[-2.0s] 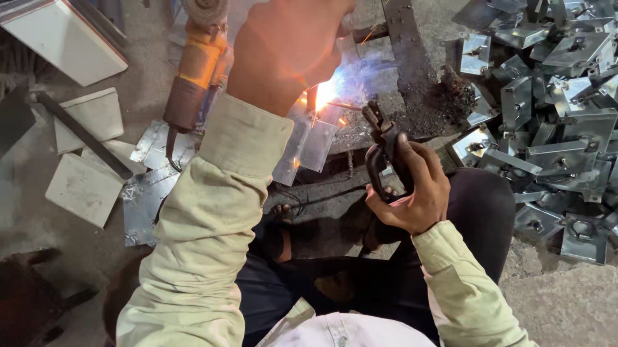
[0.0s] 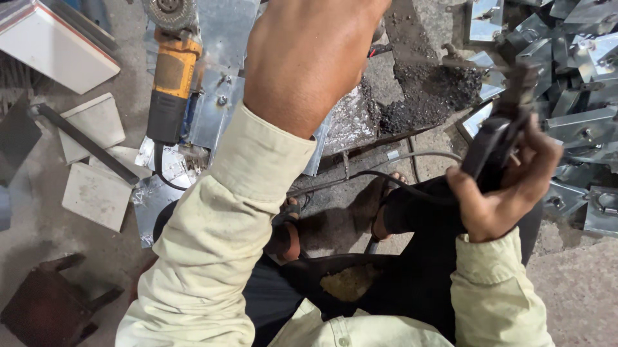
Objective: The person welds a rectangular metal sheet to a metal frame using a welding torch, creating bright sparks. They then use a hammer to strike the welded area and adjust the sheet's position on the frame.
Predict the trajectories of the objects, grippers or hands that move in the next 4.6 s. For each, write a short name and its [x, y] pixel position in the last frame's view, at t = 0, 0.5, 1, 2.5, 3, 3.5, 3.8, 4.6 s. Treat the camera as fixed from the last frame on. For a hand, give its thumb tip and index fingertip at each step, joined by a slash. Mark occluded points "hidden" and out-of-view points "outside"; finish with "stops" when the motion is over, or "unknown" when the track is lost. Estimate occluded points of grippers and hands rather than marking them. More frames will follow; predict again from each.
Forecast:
black welding electrode holder: [497, 140] [420, 191] [399, 188] [425, 178] [398, 185] [395, 180] [495, 172] [572, 205]
right hand: [455, 169]/[518, 135] [402, 226]/[443, 176] [382, 219]/[417, 170] [396, 209]/[444, 164] [382, 216]/[417, 168] [380, 213]/[411, 167] [456, 189]/[520, 163] [593, 221]/[559, 216]

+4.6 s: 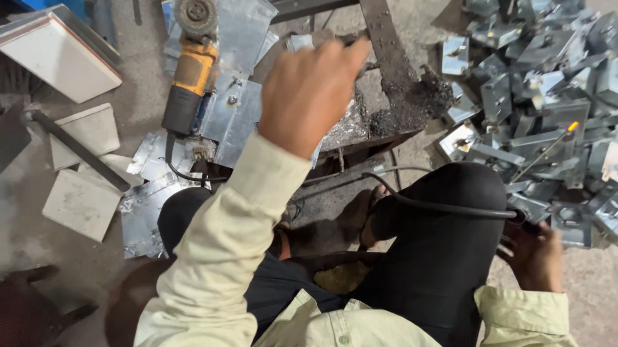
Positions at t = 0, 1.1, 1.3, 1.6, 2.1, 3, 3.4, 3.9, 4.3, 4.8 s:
black welding electrode holder: [526, 214] [528, 238] stops
ball-peen hammer: hidden [376, 143] [392, 130] [382, 124] [387, 101] [356, 93] [351, 93] [342, 76] [365, 73] [403, 82]
metal sheet with handwriting and welded tabs: [243, 120] [271, 132] [266, 131] [263, 128] [272, 131] [277, 136] [276, 133] [277, 134] [275, 133] [270, 115]
left hand: [344, 64]/[350, 55] [276, 197]/[269, 171] [269, 191]/[269, 172] [251, 177]/[268, 159] [276, 180]/[282, 164] [281, 182]/[284, 174] [282, 183]/[284, 176] [283, 180]/[286, 169] [280, 173]/[284, 163] [288, 143]/[292, 128]
right hand: [544, 226]/[517, 224] [377, 144]/[375, 134] [389, 132]/[395, 120] [382, 131]/[390, 114] [381, 117]/[373, 97] [373, 103]/[355, 86] [356, 111]/[337, 94] [360, 89]/[335, 69] [381, 94]/[364, 68] [403, 105]/[414, 73]

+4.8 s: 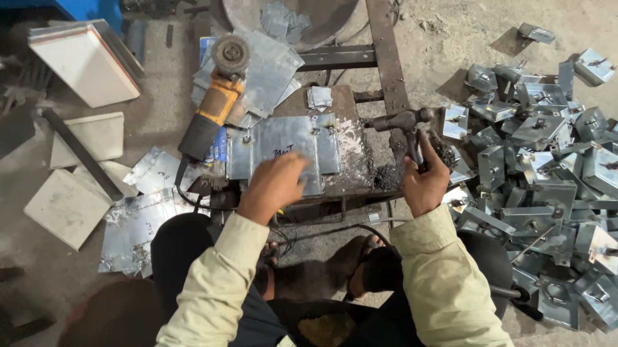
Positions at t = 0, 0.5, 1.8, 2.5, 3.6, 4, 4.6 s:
ball-peen hammer: [411, 138] [411, 141] [420, 141] [420, 144] [417, 155] stops
small square metal piece: hidden [322, 101] [280, 167] [275, 179] [289, 187] [285, 177] [317, 187]
left hand: [300, 177]/[305, 163] [316, 111]/[316, 94] [288, 175]/[283, 149] [285, 190]/[277, 169] [297, 197]/[296, 182] [286, 183]/[272, 165] [307, 182]/[307, 176]
right hand: [409, 158]/[422, 132] [412, 159]/[420, 132] [416, 157]/[427, 139] [424, 160]/[423, 151] [338, 204]/[335, 198] [385, 156]/[385, 139] [324, 187]/[323, 167]

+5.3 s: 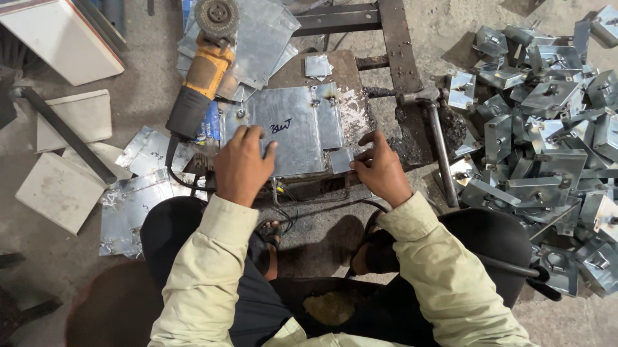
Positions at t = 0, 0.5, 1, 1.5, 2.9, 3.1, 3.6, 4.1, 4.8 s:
ball-peen hammer: [436, 125] [436, 125] [436, 125] [436, 125] [436, 125] [436, 125] [445, 121] [431, 119] [397, 127]
metal sheet with handwriting and welded tabs: [282, 127] [282, 127] [282, 127] [282, 127] [304, 144] [288, 149] [281, 145] [273, 134] [270, 125]
small square metal piece: [341, 161] [337, 156] [352, 152] [368, 139] [359, 131] stops
left hand: [274, 144]/[260, 137] [299, 155]/[289, 139] [235, 141]/[213, 140] [243, 143]/[214, 144] [255, 151]/[251, 155] [247, 163]/[244, 157] [250, 160]/[242, 158] [250, 150]/[238, 152] [247, 154]/[242, 155]
right hand: [352, 162]/[363, 143] [353, 161]/[360, 144] [365, 152]/[372, 141] [383, 139]/[388, 132] [369, 144]/[369, 136] [361, 152]/[363, 141] [424, 140]/[441, 121] [426, 134]/[438, 118] [381, 139]/[384, 132]

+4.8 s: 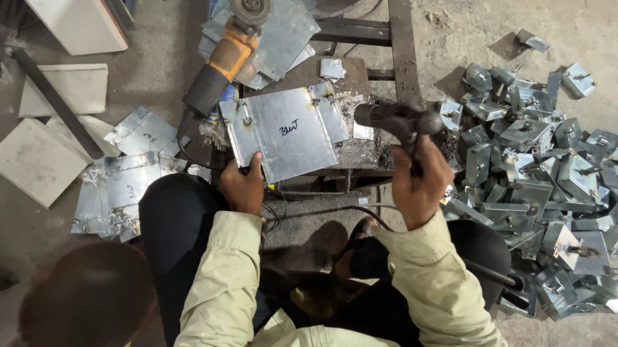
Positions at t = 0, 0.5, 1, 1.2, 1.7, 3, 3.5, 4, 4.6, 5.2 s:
ball-peen hammer: [410, 138] [374, 152] [374, 161] [393, 144] [441, 139] [432, 157] stops
metal sheet with handwriting and welded tabs: [288, 129] [289, 134] [286, 141] [287, 141] [285, 152] [293, 148] [293, 153] [286, 147] stops
small square metal piece: [363, 131] [363, 131] [363, 131] [363, 131] [363, 131] [363, 131] [379, 146] [344, 164] stops
left hand: [259, 156]/[253, 157] [261, 159]/[250, 161] [262, 166]/[250, 167] [262, 168]/[251, 170] [262, 180]/[253, 179] [252, 171]/[232, 171] [261, 185]/[247, 184] [245, 177]/[228, 176] [332, 186]/[328, 159] [330, 185]/[327, 162]
right hand: [394, 149]/[398, 142] [373, 162]/[377, 143] [377, 169]/[379, 151] [386, 160]/[390, 145] [429, 148]/[451, 134] [391, 144]/[400, 139] [380, 149]/[389, 141] [353, 164]/[358, 157] [353, 168]/[359, 160] [353, 168]/[360, 164]

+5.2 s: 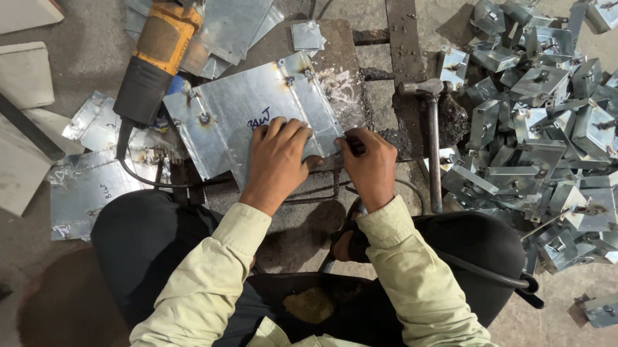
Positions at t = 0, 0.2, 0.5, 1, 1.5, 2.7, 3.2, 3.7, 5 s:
black welding electrode holder: [527, 290] [527, 290] [527, 290] [527, 290] [527, 290] [527, 290] [524, 288] [522, 286] [475, 204]
left hand: [312, 160]/[307, 132] [312, 161]/[307, 133] [311, 163]/[305, 133] [304, 159]/[307, 136] [311, 164]/[302, 136] [309, 162]/[327, 154] [306, 161]/[327, 149] [307, 158]/[329, 145] [300, 150]/[324, 139]
right hand: [338, 140]/[348, 134] [338, 140]/[349, 135] [337, 140]/[348, 140] [343, 141]/[350, 140] [342, 155]/[351, 143] [340, 151]/[349, 140] [503, 157]/[508, 159] [539, 298]/[482, 284] [429, 200]/[483, 188]

